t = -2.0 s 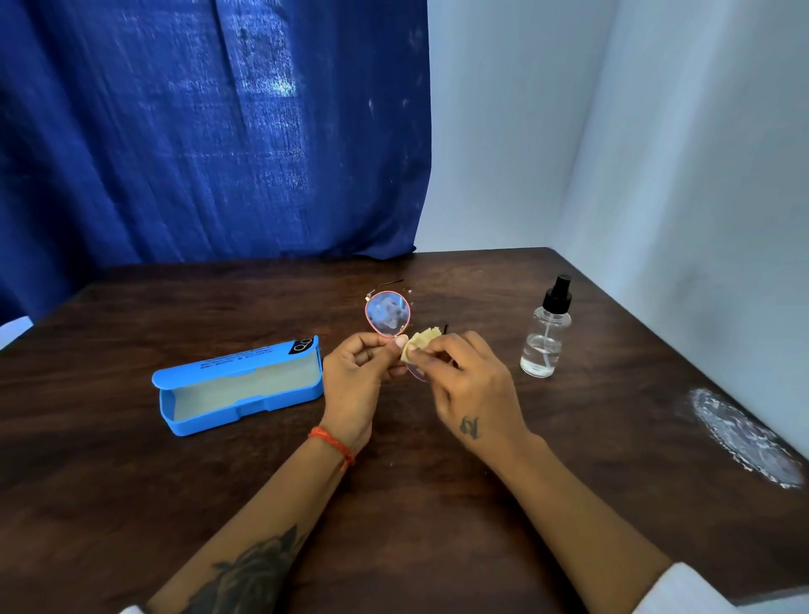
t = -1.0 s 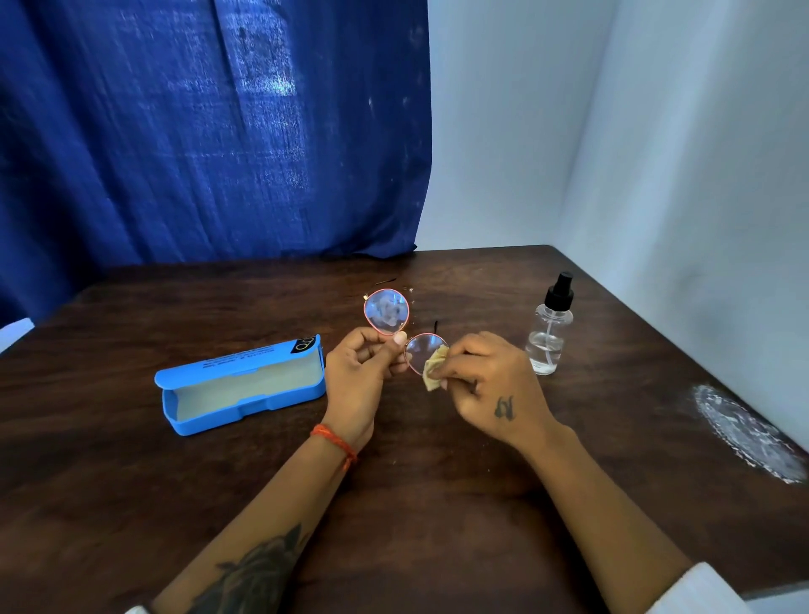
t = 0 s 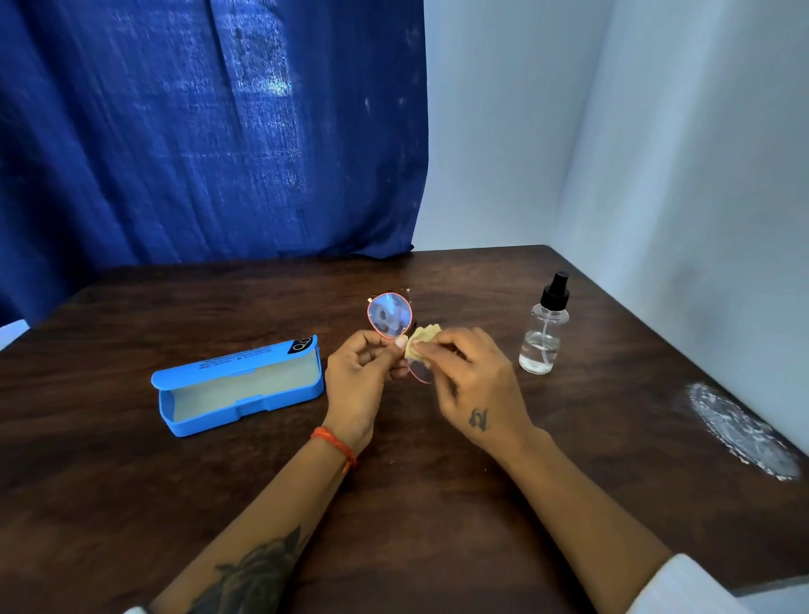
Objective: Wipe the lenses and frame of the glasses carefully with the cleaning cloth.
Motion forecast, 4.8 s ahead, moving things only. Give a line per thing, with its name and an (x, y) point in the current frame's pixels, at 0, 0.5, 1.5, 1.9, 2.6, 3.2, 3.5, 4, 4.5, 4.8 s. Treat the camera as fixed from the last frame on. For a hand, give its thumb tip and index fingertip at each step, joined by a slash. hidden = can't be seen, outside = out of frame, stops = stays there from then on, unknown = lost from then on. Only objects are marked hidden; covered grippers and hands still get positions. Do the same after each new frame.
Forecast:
pink-rimmed glasses: (406, 338) (406, 337) (421, 358) stops
yellow cleaning cloth: (422, 341) (438, 372) (426, 326) (401, 330) (411, 334) (416, 337) (421, 309) (434, 314) (431, 320) (408, 328)
left hand: (403, 340)/(400, 342) (403, 340)/(400, 341) (416, 356)/(421, 352) (414, 354)/(418, 349) (416, 355)/(422, 345) (419, 357)/(420, 349) (419, 357)/(423, 351) (418, 356)/(421, 352) (419, 356)/(421, 350) (417, 353)/(418, 345)
right hand: (439, 355)/(422, 344) (465, 380)/(437, 378) (454, 343)/(428, 334) (433, 356)/(402, 334) (436, 352)/(409, 339) (435, 351)/(414, 340) (444, 328)/(427, 305) (452, 331)/(437, 316) (453, 337)/(434, 321) (438, 347)/(408, 330)

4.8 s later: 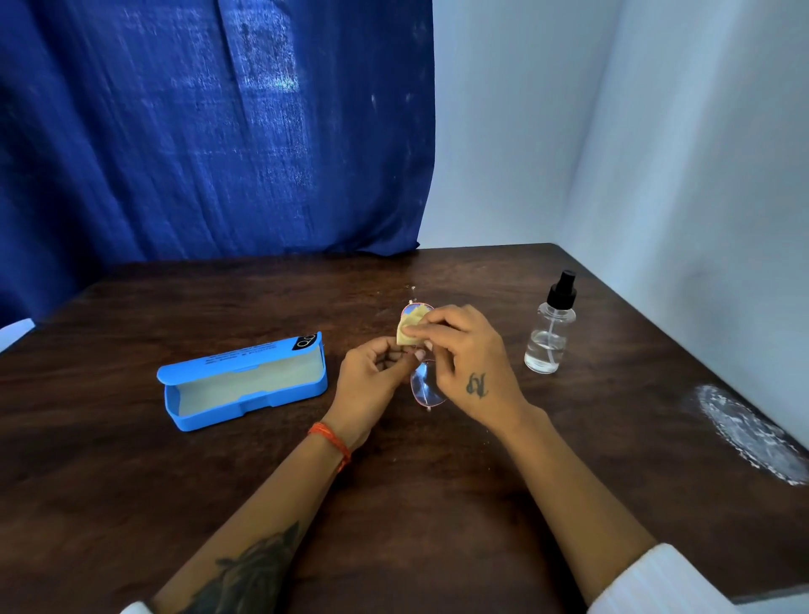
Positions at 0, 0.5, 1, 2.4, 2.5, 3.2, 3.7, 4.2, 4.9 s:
pink-rimmed glasses: (423, 358) (424, 364) (420, 351) (393, 324) (394, 324) (401, 326) (404, 338) (402, 331) (392, 326)
yellow cleaning cloth: (412, 325) (409, 316) (438, 319) (459, 352) (456, 368) (443, 375) (381, 294) (410, 326) (436, 363)
left hand: (421, 351)/(422, 343) (419, 356)/(423, 346) (416, 348)/(418, 341) (391, 325)/(394, 323) (392, 325)/(395, 325) (399, 328)/(403, 329) (403, 339)/(413, 340) (402, 337)/(408, 325) (384, 329)/(394, 325)
right hand: (442, 345)/(412, 328) (430, 338)/(406, 332) (447, 320)/(433, 292) (459, 362)/(457, 351) (451, 378)/(445, 366) (434, 388)/(425, 369) (404, 306)/(392, 283) (439, 328)/(418, 320) (433, 373)/(419, 345)

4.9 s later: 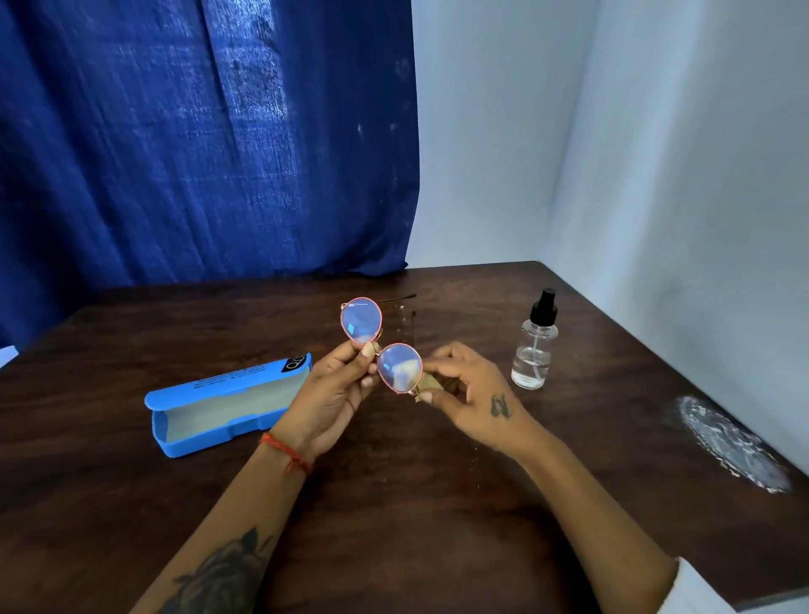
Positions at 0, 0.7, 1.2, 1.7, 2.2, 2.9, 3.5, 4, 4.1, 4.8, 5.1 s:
pink-rimmed glasses: (380, 347) (365, 345) (371, 354) (378, 370) (384, 369) (381, 367) (385, 364) (381, 357) (381, 355) (406, 376) (404, 386)
yellow cleaning cloth: (423, 382) (430, 392) (476, 355) (381, 307) (421, 306) (448, 326) (415, 472) stops
left hand: (372, 350)/(382, 345) (356, 341)/(368, 347) (358, 350)/(366, 360) (373, 363)/(377, 376) (377, 367)/(385, 368) (374, 363)/(376, 346) (376, 359)/(370, 340) (371, 353)/(362, 340) (371, 351)/(362, 337) (349, 329)/(361, 316) (370, 353)/(383, 339)
right hand: (421, 392)/(407, 365) (441, 388)/(437, 377) (480, 369)/(482, 345) (396, 321)/(382, 289) (433, 308)/(428, 294) (456, 338)/(451, 317) (424, 426)/(415, 397) (414, 377)/(414, 376) (413, 378)/(421, 370) (451, 352)/(450, 324) (457, 372)/(438, 366)

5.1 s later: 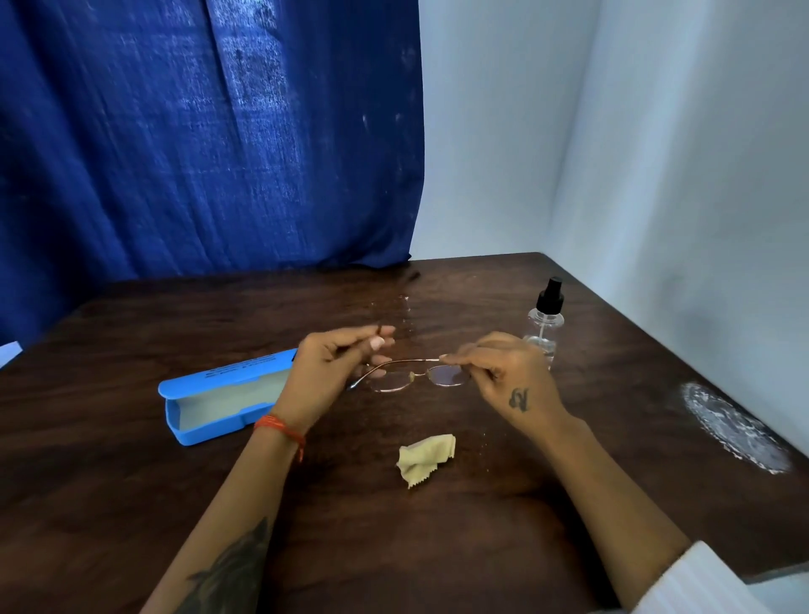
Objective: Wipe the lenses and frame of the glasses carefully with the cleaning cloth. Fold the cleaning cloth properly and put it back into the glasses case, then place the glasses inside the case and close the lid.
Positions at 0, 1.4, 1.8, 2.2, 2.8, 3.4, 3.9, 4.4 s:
pink-rimmed glasses: (413, 373) (441, 378) (439, 387) stops
yellow cleaning cloth: (425, 458) (425, 458) (425, 458) (418, 458) (418, 465) (418, 436) (407, 442) (392, 479)
left hand: (379, 341)/(392, 327) (407, 417)/(433, 395) (423, 418)/(421, 400) (408, 469)/(420, 431) (400, 451)/(410, 442) (409, 438)/(421, 437) (354, 469)/(357, 444) (314, 494)/(337, 485)
right hand: (465, 359)/(446, 354) (475, 402)/(471, 398) (466, 414)/(458, 400) (419, 451)/(419, 444) (406, 448)/(409, 451) (410, 411)/(405, 410) (444, 405)/(441, 400) (464, 459)/(448, 464)

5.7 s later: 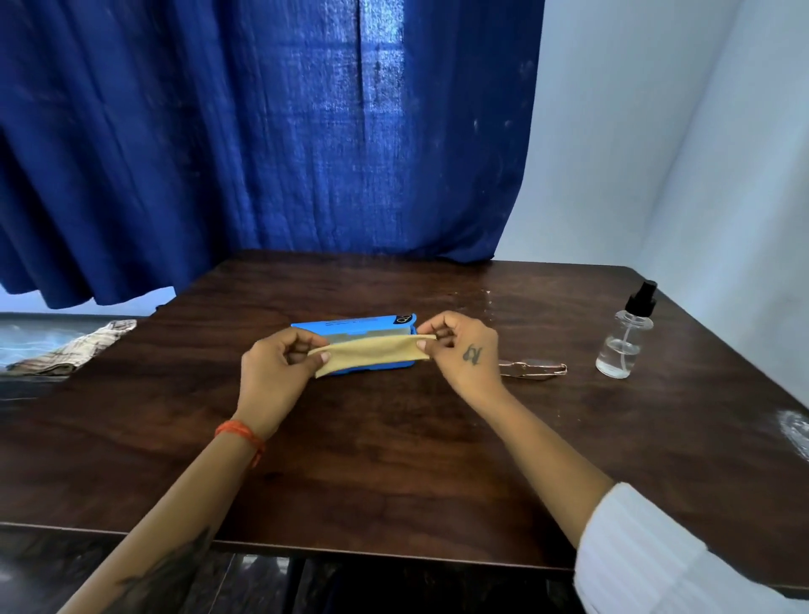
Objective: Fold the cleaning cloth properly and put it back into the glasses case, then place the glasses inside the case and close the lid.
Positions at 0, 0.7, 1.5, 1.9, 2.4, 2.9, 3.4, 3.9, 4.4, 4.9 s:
pink-rimmed glasses: (522, 370) (522, 370) (522, 370) (522, 370) (510, 367) (494, 360) (360, 336) (364, 348) (375, 355) (375, 355)
yellow cleaning cloth: (372, 352) (352, 343) (357, 335) (360, 337) (360, 337) (360, 337) (360, 337) (360, 337) hidden hidden
left hand: (328, 355)/(328, 345) (316, 341)/(296, 319) (333, 318)/(314, 303) (338, 326)/(322, 302) (342, 336)/(335, 312) (336, 329)/(333, 314) (333, 325)/(337, 316) (335, 325)/(338, 314) (349, 352)/(347, 333) (356, 360)/(352, 329)
right hand: (419, 344)/(418, 335) (406, 340)/(400, 338) (329, 395)/(337, 347) (379, 389)/(380, 335) (517, 379)/(511, 362) (507, 373)/(506, 369) (397, 346)/(387, 348) (384, 360)/(366, 347) (397, 322)/(403, 298) (382, 351)/(398, 307)

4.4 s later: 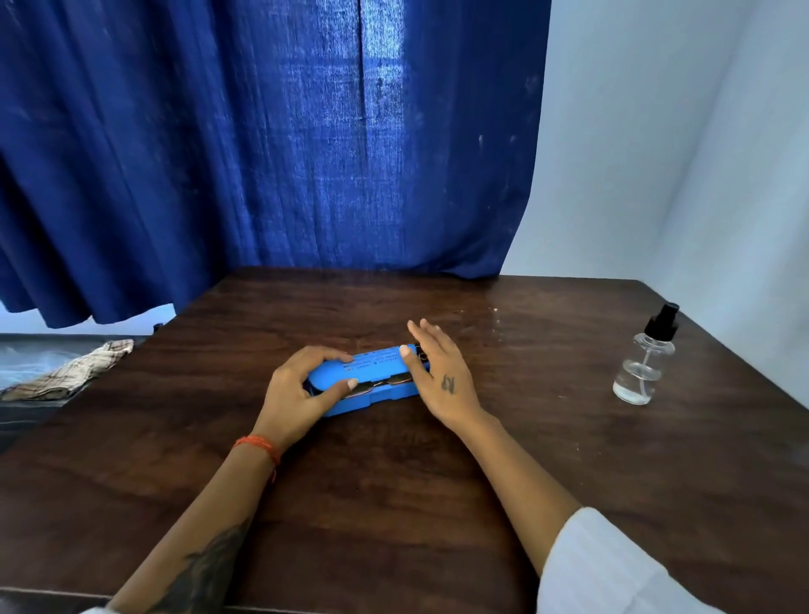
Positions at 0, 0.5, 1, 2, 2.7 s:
blue glasses case: (367, 380) (372, 379) (371, 380) (371, 378) (508, 367)
left hand: (353, 381)/(350, 360) (360, 389)/(355, 356) (350, 392)/(364, 353) (367, 380)/(311, 336) (500, 363)/(463, 327)
right hand: (403, 347)/(409, 321) (388, 378)/(404, 330) (403, 367)/(405, 338) (399, 378)/(424, 338) (534, 382)/(553, 343)

